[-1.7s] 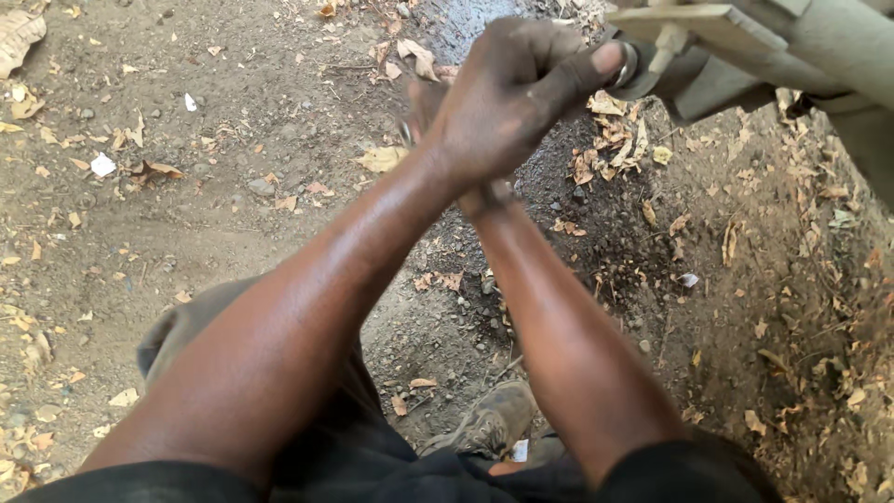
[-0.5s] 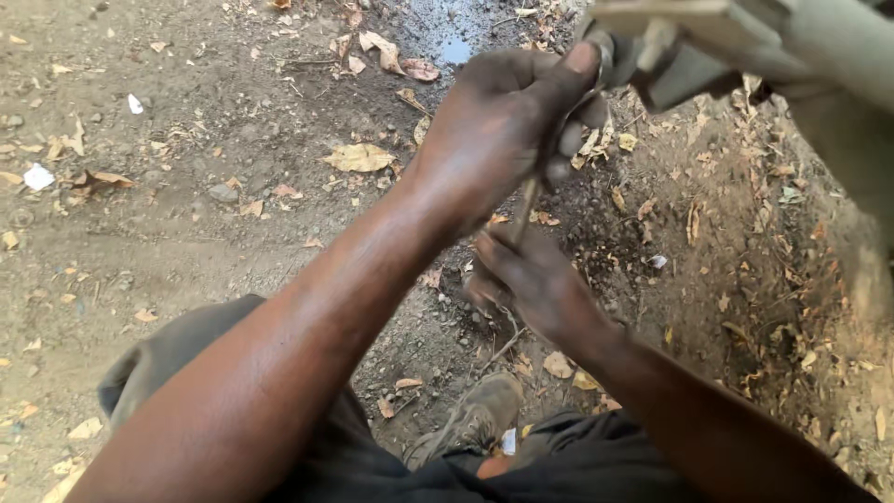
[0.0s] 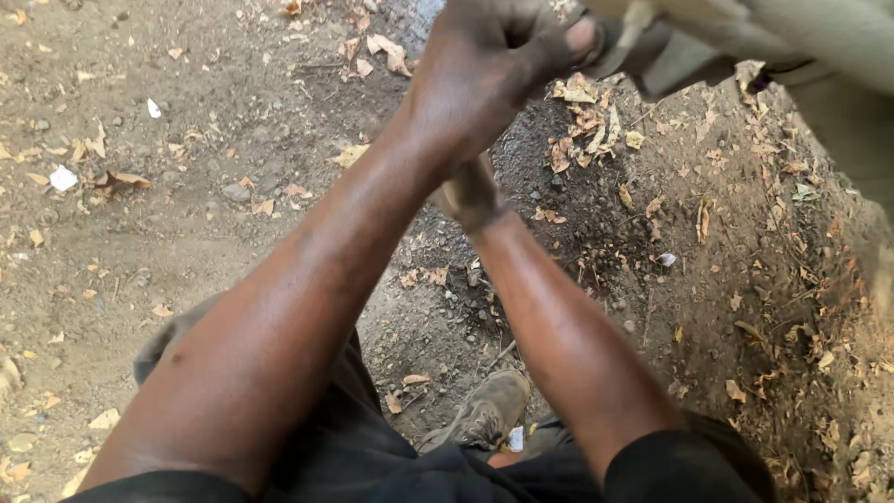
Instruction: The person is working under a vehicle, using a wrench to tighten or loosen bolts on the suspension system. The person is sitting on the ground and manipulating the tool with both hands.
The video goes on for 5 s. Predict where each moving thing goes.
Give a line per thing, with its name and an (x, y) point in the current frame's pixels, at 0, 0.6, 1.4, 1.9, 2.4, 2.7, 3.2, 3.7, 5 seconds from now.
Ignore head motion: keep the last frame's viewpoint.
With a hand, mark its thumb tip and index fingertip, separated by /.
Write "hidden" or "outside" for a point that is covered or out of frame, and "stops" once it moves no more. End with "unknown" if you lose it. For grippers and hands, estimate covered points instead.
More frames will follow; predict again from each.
silver offset ring wrench: (538, 91) (517, 85) (587, 189) (546, 148) (511, 112) (515, 135) (583, 181) (501, 182) (614, 197)
left hand: (578, 41)/(541, 86) (521, 98)/(491, 158) (533, 82)/(582, 140) (568, 32)/(561, 54) (510, 131)/(483, 162) (497, 165)/(488, 205) (547, 114)/(592, 165) (567, 33)/(560, 73) (585, 130)/(677, 173)
right hand: (446, 87)/(414, 87) (468, 122)/(420, 152) (595, 275)/(608, 320) (424, 149)/(417, 146) (507, 155)/(466, 194) (510, 159)/(467, 213) (594, 265)/(595, 317) (470, 174)/(453, 204) (676, 302)/(648, 340)

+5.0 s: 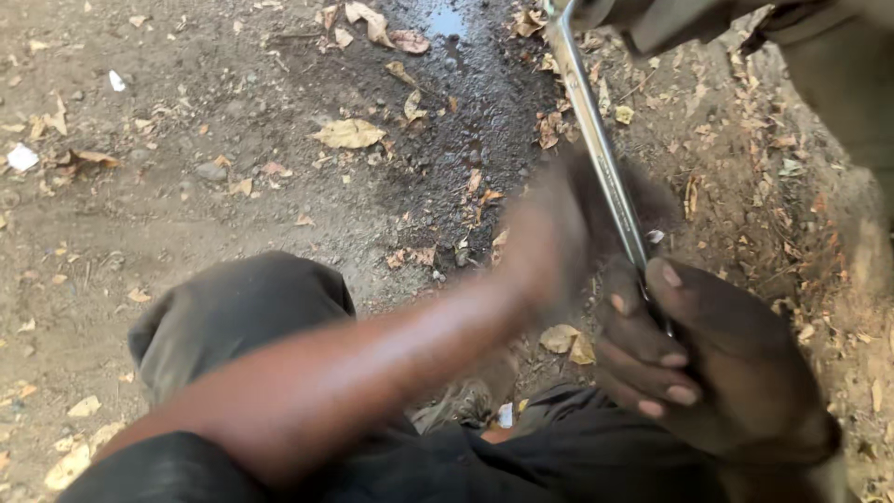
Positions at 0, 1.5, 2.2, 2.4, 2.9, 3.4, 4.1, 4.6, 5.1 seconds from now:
silver offset ring wrench: (605, 161) (550, 156) (510, 145) (504, 92) (470, 67) (484, 91) (508, 141) (483, 147) (624, 199)
left hand: (575, 87)/(670, 132) (529, 196)/(563, 273) (514, 21)/(543, 81) outside/(528, 61) outside (420, 122)/(442, 163) (484, 167)/(505, 217) (515, 21)/(519, 33) (519, 2)/outside
right hand: (666, 267)/(637, 307) (567, 213)/(572, 277) (486, 220)/(476, 242) (422, 130)/(397, 141) (464, 103)/(420, 137) (476, 131)/(442, 181) (518, 198)/(487, 232) (476, 202)/(443, 230) (701, 295)/(635, 213)

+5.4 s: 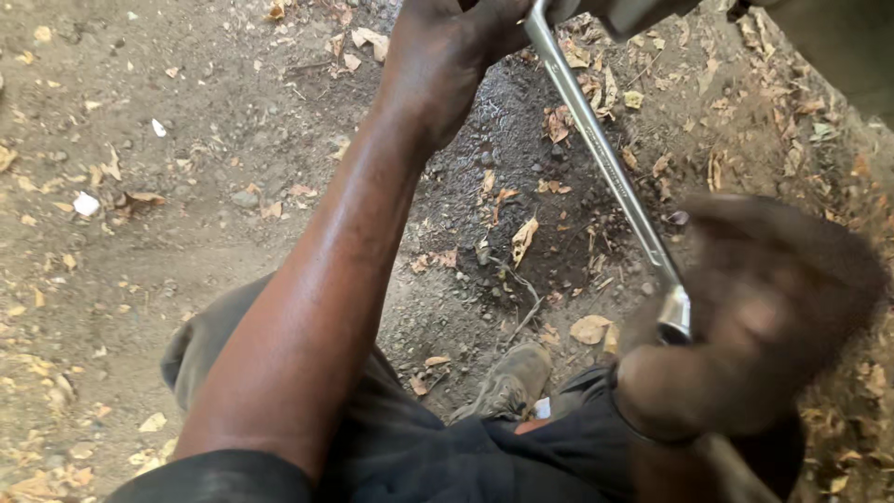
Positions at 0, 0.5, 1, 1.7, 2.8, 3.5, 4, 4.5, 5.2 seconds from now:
silver offset ring wrench: (609, 165) (633, 166) (712, 58) (685, 65) (635, 156) (650, 167) (704, 135) (746, 6) (588, 171)
left hand: outside outside outside (523, 11)/outside outside outside outside (524, 9)/outside outside
right hand: (769, 289)/(822, 204) (757, 331)/(780, 258) outside/(855, 101) (881, 229)/(750, 145) (769, 305)/(743, 234) (754, 320)/(725, 259) (765, 292)/(731, 245) outside/(817, 25) (657, 329)/(626, 311)

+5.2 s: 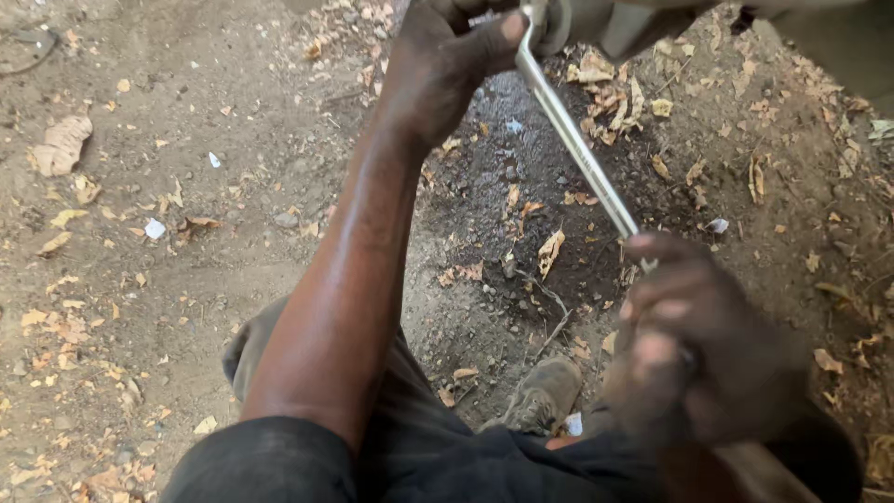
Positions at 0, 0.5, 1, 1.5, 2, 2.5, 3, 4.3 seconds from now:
silver offset ring wrench: (596, 179) (665, 160) outside (666, 156) (659, 166) (692, 95) (681, 24) (490, 73)
left hand: (526, 20)/(534, 15) (531, 19)/(528, 9) (529, 29)/(531, 5) (512, 21)/(531, 0) (517, 21)/(522, 10) (523, 21)/(533, 12) (522, 34)/(533, 6) (521, 25)/(509, 20)
right hand: (659, 328)/(634, 312) (841, 349)/(763, 287) (882, 43)/(785, 66) (814, 321)/(757, 282) (822, 334)/(792, 290) (815, 178)/(802, 137) (818, 70)/(814, 23) (409, 94)/(405, 82)

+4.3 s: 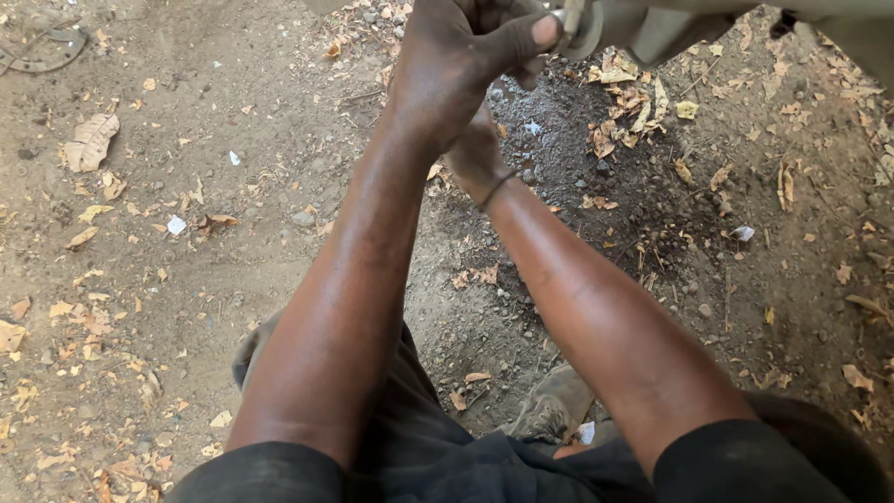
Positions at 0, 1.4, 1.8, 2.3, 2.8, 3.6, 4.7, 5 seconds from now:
silver offset ring wrench: (517, 73) (559, 142) (583, 188) (507, 118) (510, 99) (569, 159) (577, 191) (586, 211)
left hand: (555, 23)/(541, 18) (559, 154)/(593, 218) (538, 69)/(582, 113) (552, 81)/(529, 113) (574, 68)/(563, 84) (548, 161)/(567, 199) (592, 67)/(604, 89) (602, 78)/(599, 116)
right hand: (433, 93)/(429, 81) (556, 198)/(526, 219) (573, 257)/(574, 296) (446, 161)/(432, 155) (444, 137)/(430, 133) (572, 188)/(536, 219) (551, 236)/(539, 237) (553, 273)/(541, 288)

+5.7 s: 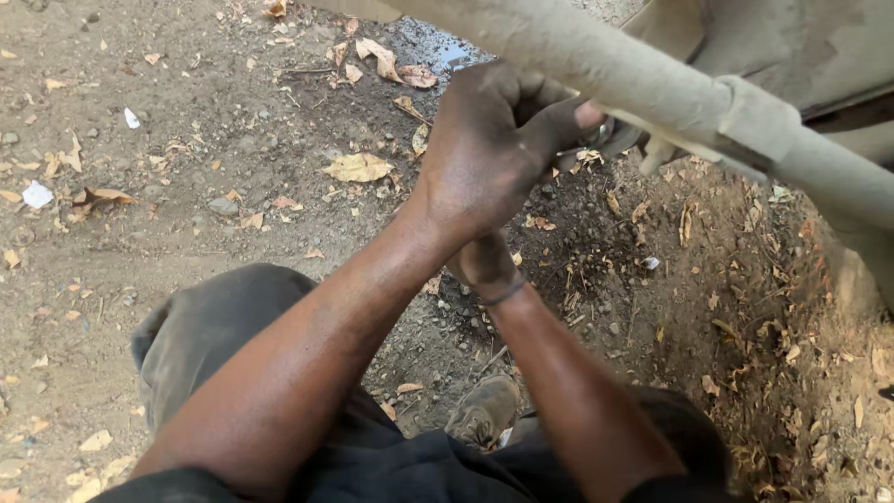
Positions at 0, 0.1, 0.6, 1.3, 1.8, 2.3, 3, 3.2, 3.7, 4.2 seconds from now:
silver offset ring wrench: (531, 165) (522, 150) (548, 202) (536, 195) (526, 155) (537, 185) (539, 187) (497, 127) (513, 139) (523, 156)
left hand: (587, 118)/(570, 140) (589, 113)/(550, 140) (562, 183)/(564, 252) (573, 133)/(559, 176) (606, 107)/(565, 152) (504, 168)/(491, 230) (575, 138)/(564, 157) (599, 121)/(580, 126) (591, 104)/(571, 112) (542, 144)/(504, 213)
right hand: (470, 184)/(438, 207) (496, 192)/(450, 218) (537, 220)/(478, 248) (463, 257)/(459, 259) (463, 180)/(434, 194) (515, 202)/(477, 221) (451, 237)/(449, 260) (406, 148)/(403, 172) (452, 156)/(426, 180) (481, 216)/(460, 223)

